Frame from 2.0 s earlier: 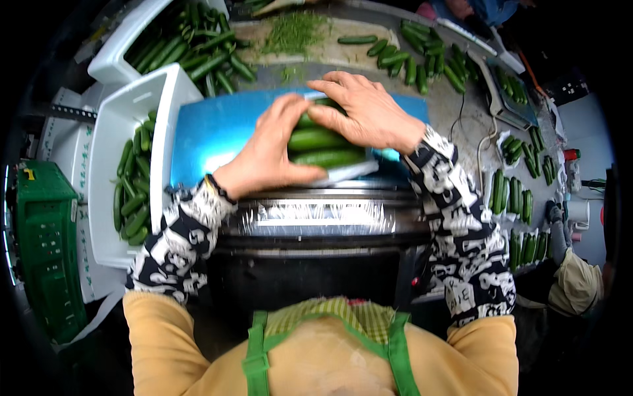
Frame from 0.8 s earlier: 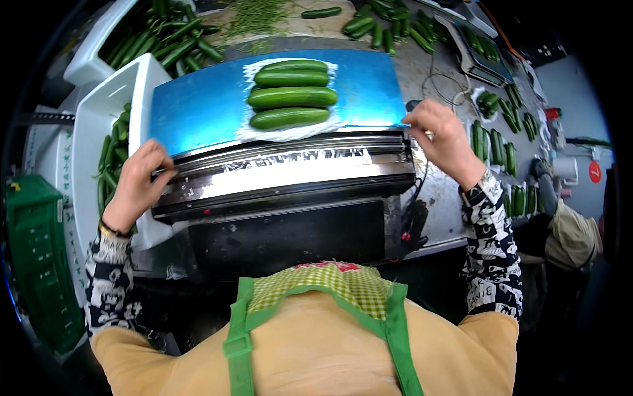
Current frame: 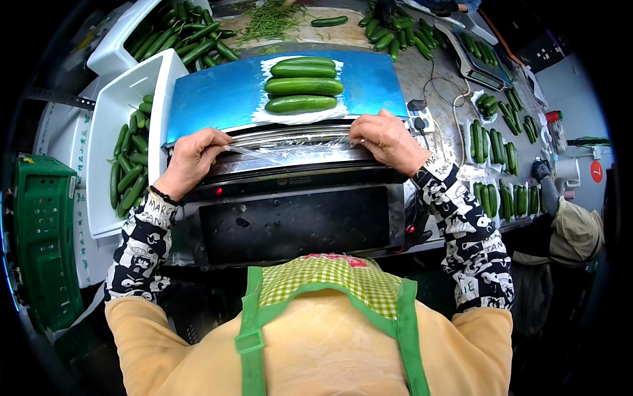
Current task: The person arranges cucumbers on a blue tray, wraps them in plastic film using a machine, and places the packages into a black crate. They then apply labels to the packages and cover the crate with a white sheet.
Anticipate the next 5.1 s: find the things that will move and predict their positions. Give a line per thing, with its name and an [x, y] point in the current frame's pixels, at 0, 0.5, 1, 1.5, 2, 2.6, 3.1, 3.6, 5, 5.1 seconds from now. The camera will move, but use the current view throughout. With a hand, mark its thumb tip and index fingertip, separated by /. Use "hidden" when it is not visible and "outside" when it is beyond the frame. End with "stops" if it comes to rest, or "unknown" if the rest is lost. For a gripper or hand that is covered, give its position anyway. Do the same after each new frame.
pack of cucumbers on white foam net: [303, 87] [303, 87] [303, 87] [294, 91] [303, 114] [310, 240] [286, 266] [272, 287] [155, 377] [158, 375]
sheet of clear plastic film: [292, 147] [315, 175] [304, 100] [298, 99] [318, 123] [314, 237] [291, 262] [278, 286] [156, 372] [159, 371]
left hand: [221, 148]/[221, 145] [158, 185]/[156, 188] [261, 79]/[264, 64] [248, 77]/[244, 89] [243, 87]/[248, 82] [256, 227]/[258, 213] [281, 292]/[279, 259] [289, 297]/[298, 274] [142, 377]/[139, 364] [145, 376]/[144, 362]
right hand: [362, 144]/[357, 138] [470, 211]/[479, 213] [344, 79]/[349, 81] [342, 79]/[351, 87] [379, 90]/[377, 106] [355, 205]/[347, 215] [313, 228]/[310, 232] [272, 245]/[285, 251] [141, 375]/[126, 336] [144, 374]/[133, 336]

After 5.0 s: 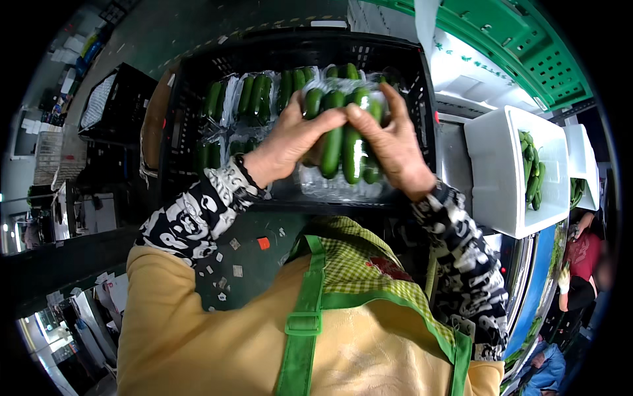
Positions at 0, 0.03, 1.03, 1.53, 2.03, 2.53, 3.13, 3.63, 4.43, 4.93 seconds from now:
pack of cucumbers on white foam net: [343, 136] [330, 133] [293, 153] stops
pack of five cucumbers on white foam net: outside outside outside outside outside outside [431, 380] [432, 384] [535, 309] [532, 296]
sheet of clear plastic film: [343, 136] [330, 133] [293, 153] stops
light green cucumber: hidden hidden hidden hidden hidden [424, 360] [422, 359] [423, 368] [531, 304] [533, 302]
green cucumber: hidden hidden hidden hidden hidden [426, 354] [423, 354] [423, 363] [525, 302] [527, 300]
left hand: [353, 111]/[333, 90] [334, 107]/[326, 95] [323, 155]/[328, 131] [318, 186]/[312, 178] [288, 155]/[288, 152] [481, 366]/[479, 364] [436, 375]/[446, 356] [435, 377]/[443, 361] [550, 287]/[541, 269] [542, 273]/[538, 249]
right hand: [356, 108]/[387, 88] [342, 108]/[373, 94] [300, 169]/[311, 155] [369, 176]/[366, 158] [455, 306]/[462, 294] [402, 375]/[398, 374] [408, 369]/[402, 368] [409, 375]/[405, 377] [517, 311]/[520, 312] [528, 309]/[524, 311]

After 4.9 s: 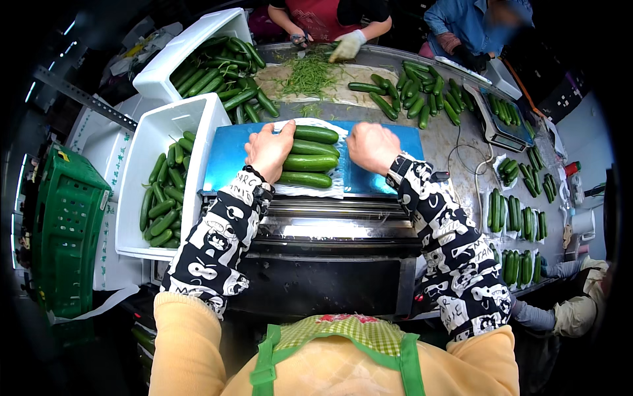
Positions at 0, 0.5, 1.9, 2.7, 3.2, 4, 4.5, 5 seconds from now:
pack of five cucumbers on white foam net: [309, 157] [310, 164] [323, 158] [341, 143] [351, 143] [320, 163] [316, 162] [314, 167]
short dark green cucumber: hidden [313, 125] hidden hidden hidden [308, 129] [323, 125] [311, 141]
left hand: [293, 123]/[272, 128] [284, 135]/[287, 138] [302, 128]/[302, 135] [322, 117]/[320, 122] [318, 115]/[314, 120] [290, 122]/[293, 121] [276, 132]/[279, 129] [289, 135]/[293, 134]
right hand: [349, 141]/[356, 142] [327, 133]/[327, 122] [317, 118]/[333, 128] [293, 144]/[297, 118] [313, 120]/[319, 123] [307, 130]/[310, 125] [324, 133]/[327, 117] [319, 141]/[315, 134]

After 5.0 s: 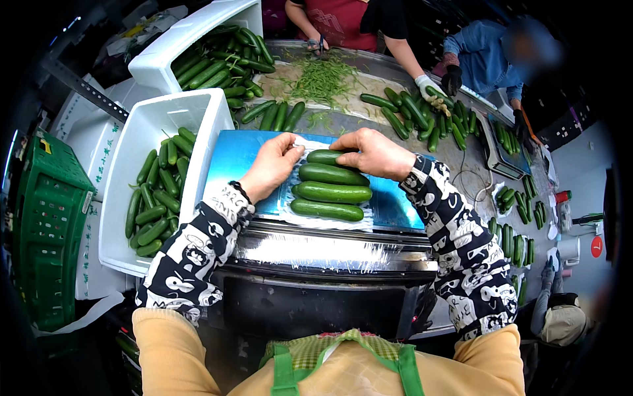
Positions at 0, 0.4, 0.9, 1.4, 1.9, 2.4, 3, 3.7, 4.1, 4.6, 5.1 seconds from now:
short dark green cucumber: [330, 157] [327, 161] [320, 168] hidden hidden hidden hidden hidden hidden hidden hidden
light green cucumber: [332, 193] [332, 193] [332, 193] [332, 193] [327, 243] [319, 256] [328, 159] [341, 168] stops
green cucumber: [327, 210] [327, 210] [327, 210] [327, 210] [323, 267] [336, 211] [334, 214] [332, 217] [331, 217] stops
left hand: [306, 147]/[309, 146] [301, 146]/[305, 144] [300, 146]/[303, 142] [297, 141]/[293, 127] [300, 256]/[300, 239] [292, 262]/[302, 242] [302, 178]/[303, 156] [310, 169]/[312, 151] [295, 235]/[274, 212] [295, 235]/[305, 225] [307, 239]/[313, 234]
right hand: [341, 160]/[334, 150] [335, 161]/[330, 153] [325, 161]/[320, 157] [345, 146]/[344, 141] [352, 284]/[350, 259] [361, 223]/[364, 201] [356, 228]/[363, 203] [356, 230]/[364, 204] [357, 233]/[364, 210] [347, 232]/[359, 210] [347, 232]/[355, 214]

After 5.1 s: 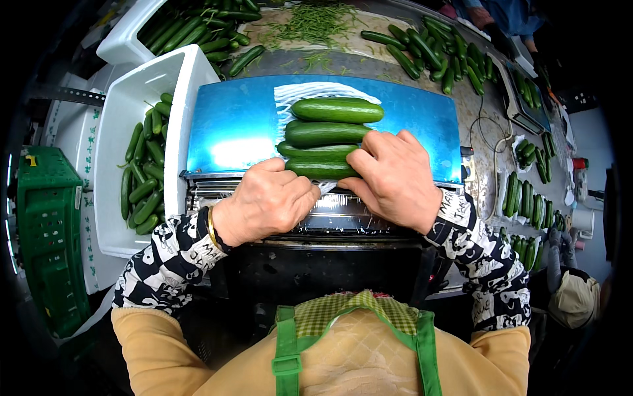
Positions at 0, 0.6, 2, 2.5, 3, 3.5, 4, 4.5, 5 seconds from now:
pack of five cucumbers on white foam net: [327, 137] [327, 134] [329, 133] [329, 133] [329, 133] [334, 148] [346, 147] [360, 310] [335, 327]
sheet of clear plastic film: [334, 208] [334, 208] [327, 221] [368, 334] [330, 133] [330, 149] [343, 149] [355, 315] [333, 332]
light green cucumber: [336, 111] [336, 111] [336, 111] [336, 111] [336, 111] [345, 132] [353, 129] [379, 302] [342, 314]
green cucumber: [325, 169] [323, 167] [325, 163] [325, 163] [325, 163] [330, 181] [340, 181] [348, 341] [343, 350]
left hand: [304, 197]/[310, 190] [306, 200]/[312, 193] [243, 198]/[248, 196] [140, 198]/[150, 184] [278, 91]/[284, 79] [291, 101]/[291, 107] [300, 104]/[307, 96] [312, 259]/[327, 246] [280, 303]/[300, 298]
right hand: [351, 186]/[359, 165] [357, 182]/[351, 155] [410, 210]/[407, 206] [511, 267]/[519, 271] [383, 112]/[381, 111] [399, 127]/[395, 137] [405, 111]/[398, 131] [438, 262]/[452, 239] [375, 282]/[370, 285]

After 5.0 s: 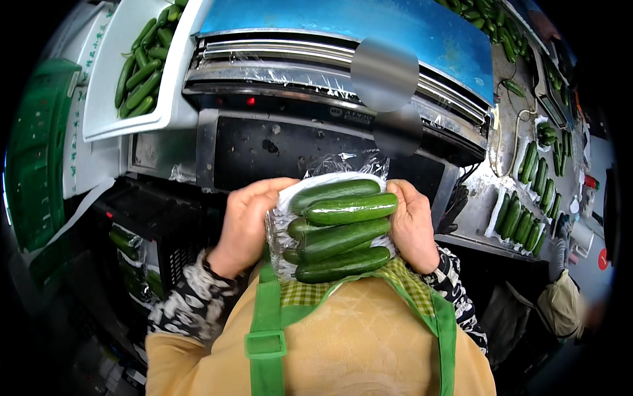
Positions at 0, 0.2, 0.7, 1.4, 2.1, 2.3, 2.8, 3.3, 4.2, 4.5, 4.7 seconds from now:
pack of five cucumbers on white foam net: [338, 228] [347, 254] [359, 289] [326, 292] [172, 304] [153, 318] [117, 294] [148, 261] [147, 238] stops
sheet of clear plastic film: [338, 224] [345, 245] [355, 280] [327, 264] [195, 281] [174, 296] [128, 275] [158, 249] [158, 227] stops
light green cucumber: [350, 209] [353, 237] [360, 273] [304, 289] [175, 306] [160, 322] [114, 294] [147, 267] [146, 242] [146, 239] [147, 236]
green cucumber: [342, 265] [351, 287] [366, 311] hidden hidden hidden hidden hidden hidden hidden hidden
left hand: [274, 185]/[298, 186] [354, 239]/[344, 216] [378, 296]/[376, 251] [337, 271]/[287, 204] [186, 304]/[168, 252] [128, 293]/[113, 253] [151, 267]/[151, 266] [170, 271]/[167, 265] [163, 229]/[177, 226] [173, 230]/[175, 230] [174, 234]/[172, 227]
right hand: [390, 187]/[381, 193] [390, 192]/[383, 196] [387, 207]/[377, 195] [347, 240]/[343, 197] [190, 267]/[192, 231] [158, 289]/[152, 254] [119, 285]/[121, 250] [150, 258]/[153, 233] [168, 245]/[163, 233] [156, 240]/[143, 224] [161, 232]/[148, 216]

